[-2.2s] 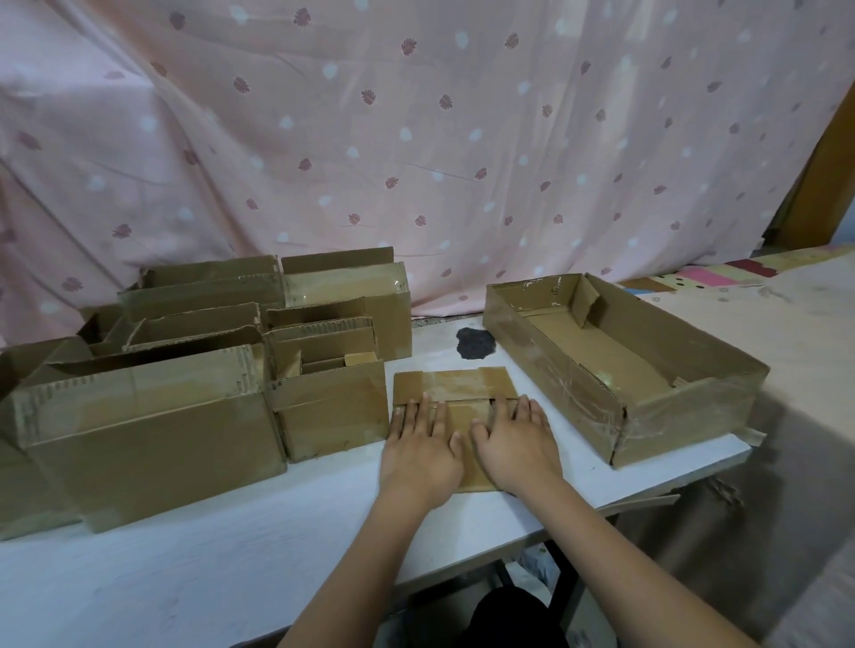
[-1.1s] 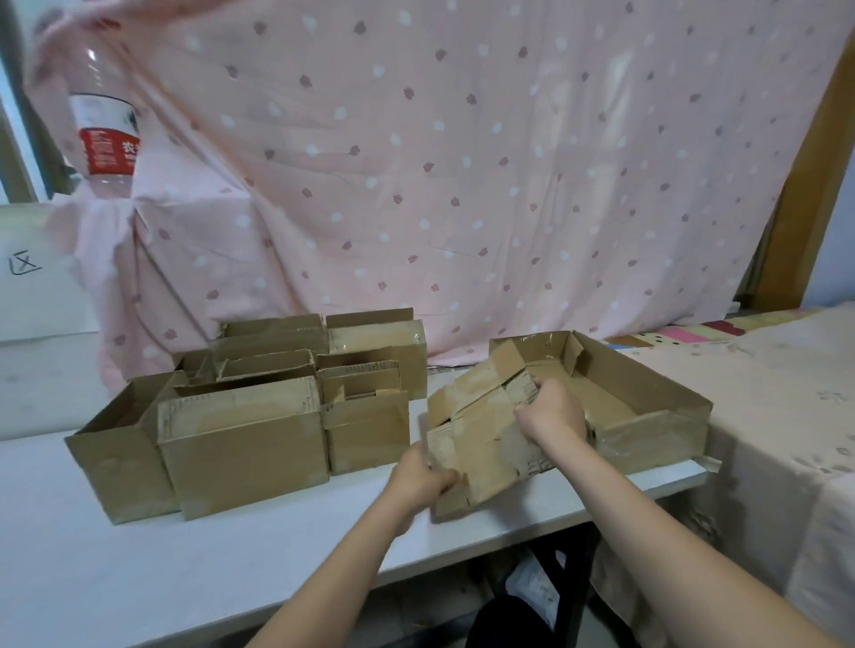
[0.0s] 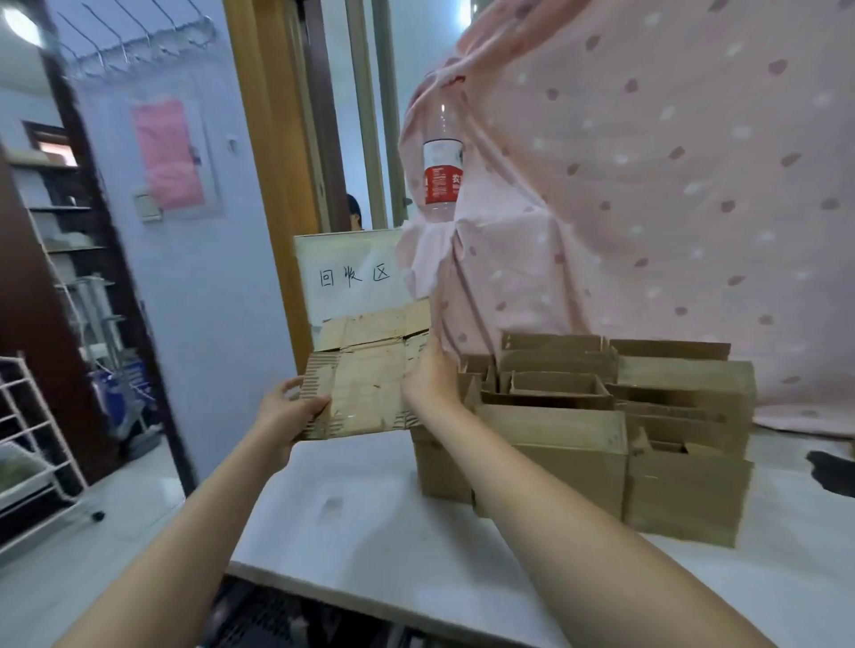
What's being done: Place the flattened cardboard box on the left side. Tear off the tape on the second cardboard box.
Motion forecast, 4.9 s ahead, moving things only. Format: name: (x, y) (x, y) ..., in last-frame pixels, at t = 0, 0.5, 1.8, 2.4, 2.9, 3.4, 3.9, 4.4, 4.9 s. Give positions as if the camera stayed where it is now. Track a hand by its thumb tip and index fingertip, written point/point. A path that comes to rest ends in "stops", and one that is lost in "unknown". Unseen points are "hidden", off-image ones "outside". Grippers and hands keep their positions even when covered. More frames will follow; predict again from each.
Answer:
flattened cardboard box: (370, 374) (342, 431) (367, 422) (353, 429) stops
small taped cardboard box: (685, 492) (685, 492) (685, 492) (685, 492) (685, 492) (685, 492) (697, 499) (701, 500) (746, 521)
left hand: (329, 397)/(313, 381) (308, 444)/(299, 430) (343, 430)/(344, 418) (318, 400)/(313, 402) (469, 394)/(451, 390) (675, 412)/(647, 395) (699, 471)/(698, 454) (738, 468)/(730, 460) (738, 462)/(740, 444)
right hand: (417, 362)/(429, 334) (380, 440)/(377, 424) (364, 433)/(390, 416) (351, 399)/(363, 393) (527, 386)/(536, 383) (736, 406)/(744, 411) (737, 492)/(738, 474) (742, 528)/(754, 460) (800, 539)/(790, 453)

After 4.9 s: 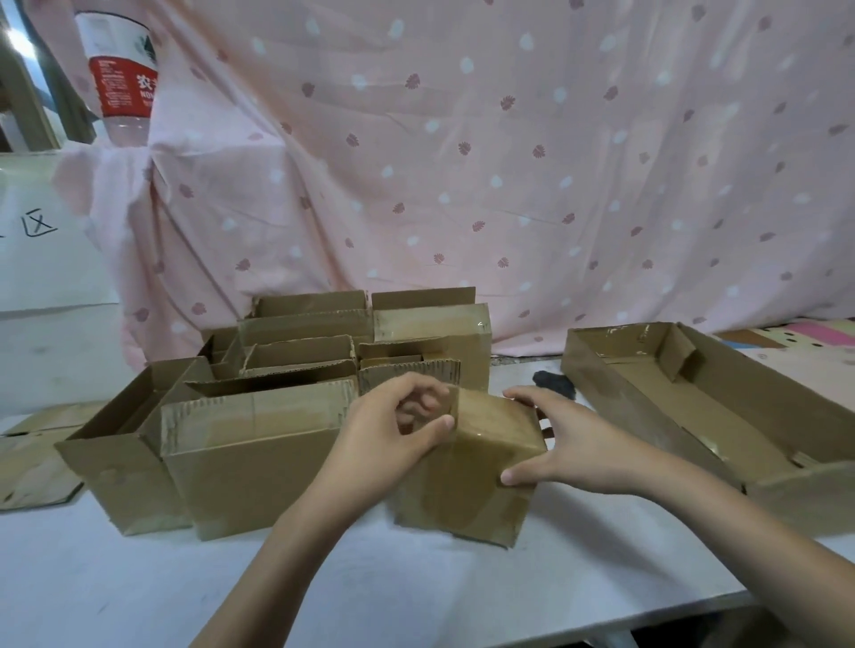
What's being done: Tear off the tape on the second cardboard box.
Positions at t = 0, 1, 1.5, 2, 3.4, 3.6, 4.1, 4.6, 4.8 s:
small taped cardboard box: (465, 468) (431, 518) (430, 514) (430, 513) (431, 514) (434, 513) stops
left hand: (449, 416)/(450, 397) (474, 479)/(467, 426) (486, 528)/(462, 421) (481, 534)/(469, 413) (481, 519)/(452, 440) (484, 520)/(451, 460) (480, 521)/(445, 466) (474, 552)/(449, 479) (476, 538)/(455, 464)
right hand: (500, 476)/(498, 392) (467, 440)/(466, 445) (470, 434)/(469, 443) (480, 430)/(481, 444) (480, 440)/(478, 447) (458, 426)/(473, 446) (478, 449)/(474, 415) (492, 438)/(482, 425) (492, 438)/(485, 425)

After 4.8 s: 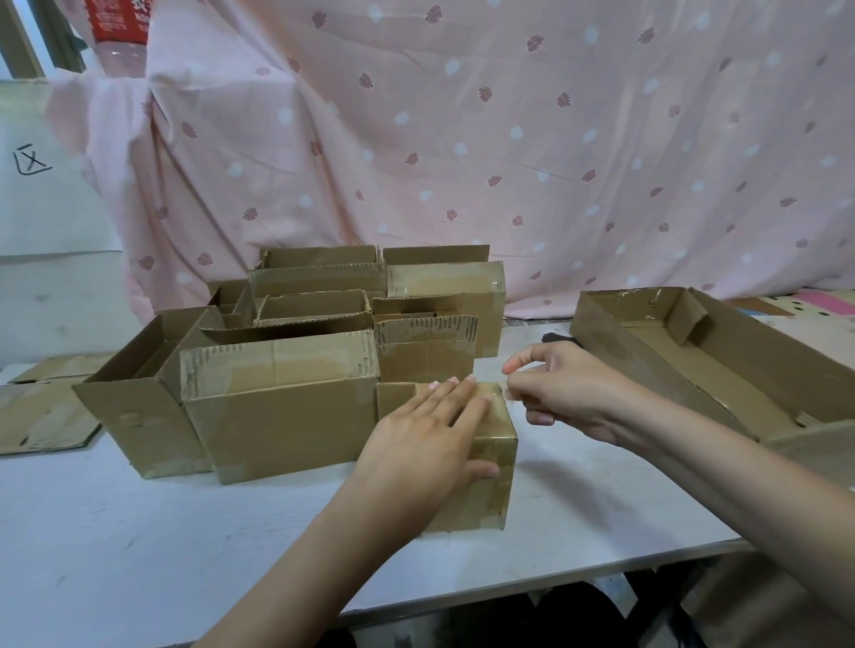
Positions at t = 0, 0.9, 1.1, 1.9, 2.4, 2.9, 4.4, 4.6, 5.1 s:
small taped cardboard box: (454, 457) (457, 455) (454, 454) (458, 452) (455, 453) (455, 455) (447, 458) (454, 458) (463, 472)
left hand: (497, 485)/(476, 415) (493, 491)/(468, 423) (493, 483)/(467, 419) (492, 491)/(465, 426) (501, 468)/(476, 402) (500, 490)/(471, 429) (507, 469)/(495, 367) (534, 461)/(500, 386) (510, 458)/(495, 419)
right hand: (513, 390)/(505, 378) (518, 399)/(534, 421) (516, 387)/(528, 418) (531, 408)/(501, 418) (513, 427)/(510, 426) (512, 431)/(516, 435) (564, 396)/(593, 384) (499, 462)/(517, 445) (537, 440)/(553, 449)

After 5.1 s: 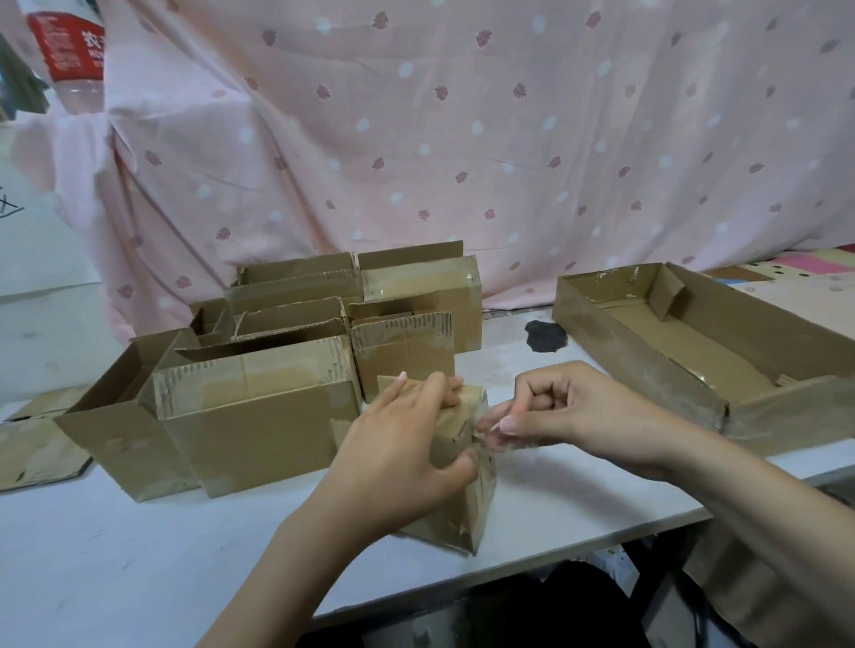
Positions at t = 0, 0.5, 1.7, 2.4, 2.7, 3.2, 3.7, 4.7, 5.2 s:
small taped cardboard box: (433, 465) (440, 473) (438, 459) (436, 453) (437, 455) (439, 457) (440, 446) (547, 409) (542, 408)
strip of clear tape: (497, 433) (497, 415) (495, 407) (506, 411) (513, 418) (515, 424) (590, 400) (704, 364) (703, 368)
left hand: (478, 446)/(460, 410) (450, 445)/(444, 411) (457, 475)/(465, 381) (470, 446)/(459, 368) (467, 456)/(459, 376) (429, 475)/(462, 379) (447, 449)/(462, 367) (582, 405)/(568, 335) (561, 431)/(545, 362)
right hand: (502, 427)/(518, 434) (507, 410)/(524, 408) (472, 418)/(474, 396) (511, 384)/(506, 395) (512, 400)/(488, 417) (504, 443)/(510, 437) (538, 377)/(540, 392) (708, 366)/(708, 349) (712, 386)/(697, 382)

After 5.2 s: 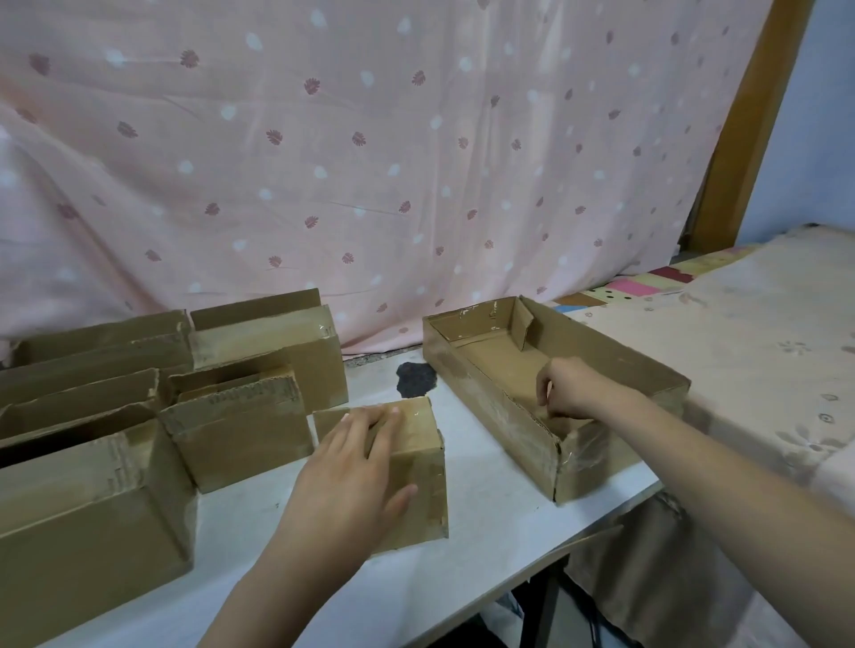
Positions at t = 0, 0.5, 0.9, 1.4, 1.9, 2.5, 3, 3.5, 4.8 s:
small taped cardboard box: (390, 473) (389, 473) (385, 471) (368, 480) (309, 460) (250, 560) (251, 572) (252, 571) (257, 565)
left hand: (411, 496)/(391, 421) (409, 493)/(387, 419) (415, 473)/(395, 396) (395, 473)/(379, 395) (342, 520)/(327, 398) (278, 593)/(293, 437) (305, 585)/(298, 446) (321, 585)/(288, 442) (332, 554)/(276, 434)
right hand: (558, 414)/(544, 413) (559, 406)/(546, 410) (551, 370)/(531, 370) (394, 502)/(382, 385) (353, 395)/(355, 439) (303, 455)/(281, 458) (319, 479)/(320, 486) (342, 467)/(335, 483) (289, 567)/(304, 545)

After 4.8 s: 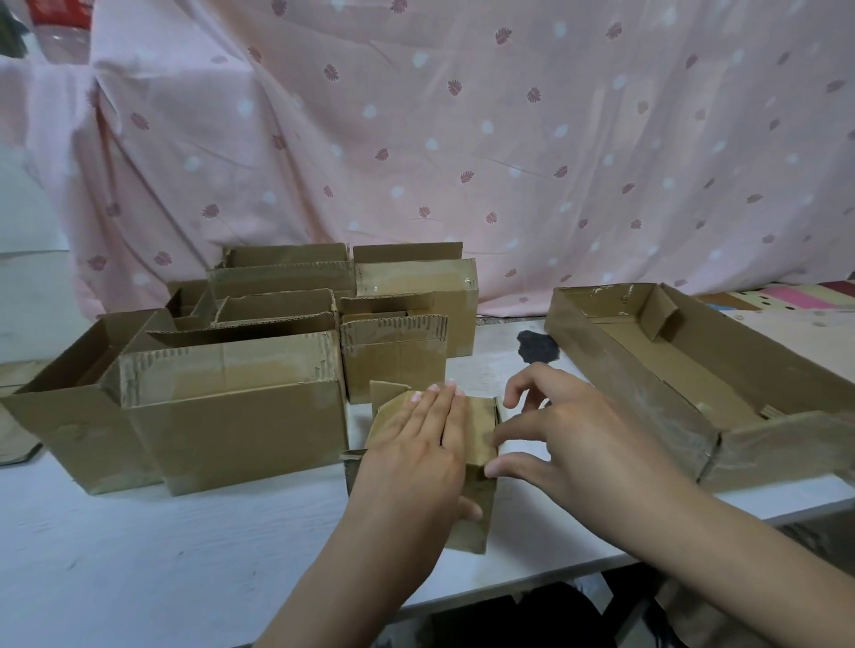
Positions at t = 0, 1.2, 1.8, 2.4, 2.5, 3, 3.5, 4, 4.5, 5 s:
left hand: (495, 474)/(460, 358) (494, 473)/(463, 359) (483, 458)/(464, 356) (492, 481)/(474, 363) (492, 483)/(476, 361) (495, 475)/(471, 359) (502, 488)/(474, 362) (501, 476)/(475, 368) (479, 480)/(476, 380) (489, 496)/(468, 365)
right hand: (476, 470)/(482, 457) (477, 466)/(500, 447) (504, 503)/(492, 463) (480, 448)/(489, 441) (479, 449)/(486, 442) (480, 457)/(473, 457) (498, 481)/(537, 478) (523, 447)/(544, 456) (516, 449)/(529, 441) (503, 429)/(500, 465)

